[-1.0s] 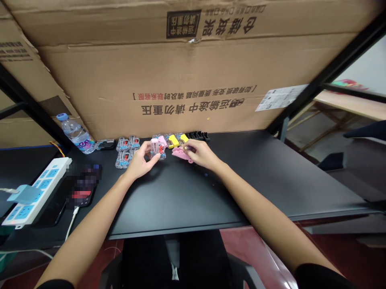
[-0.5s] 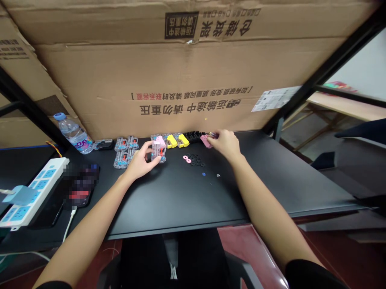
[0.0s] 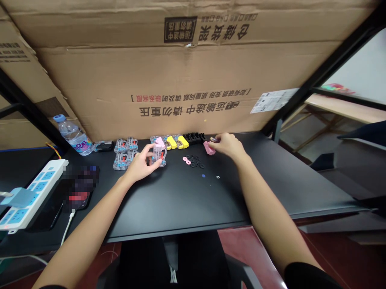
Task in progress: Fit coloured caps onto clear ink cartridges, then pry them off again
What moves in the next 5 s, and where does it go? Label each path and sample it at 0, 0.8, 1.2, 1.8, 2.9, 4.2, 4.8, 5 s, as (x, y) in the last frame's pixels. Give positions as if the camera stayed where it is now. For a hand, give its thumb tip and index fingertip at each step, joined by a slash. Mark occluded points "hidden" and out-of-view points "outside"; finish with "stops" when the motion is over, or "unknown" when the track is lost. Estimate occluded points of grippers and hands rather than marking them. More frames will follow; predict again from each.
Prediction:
clear ink cartridge: (158, 156) (152, 153) (148, 152) (149, 154) (143, 145) stops
clear ink cartridge with pink cap: (159, 142) (159, 142) (159, 142) (159, 142) (161, 149) (166, 155) (163, 161) (161, 162)
small dark screwdriver: (215, 140) (217, 134) (206, 139) (200, 140) (194, 144) hidden (182, 160) (180, 161)
left hand: (161, 161)/(158, 147) (155, 158)/(155, 143) (150, 156)/(145, 141) (152, 159)/(153, 154) (160, 164)/(164, 158) (160, 155)/(163, 149) (162, 160)/(162, 159) (166, 167)/(161, 162)
right hand: (208, 144)/(213, 145) (212, 135)/(214, 137) (203, 139)/(202, 140) (197, 141)/(197, 143) (193, 146)/(191, 146) (174, 158)/(170, 151) (172, 163)/(170, 155) (171, 166)/(171, 162)

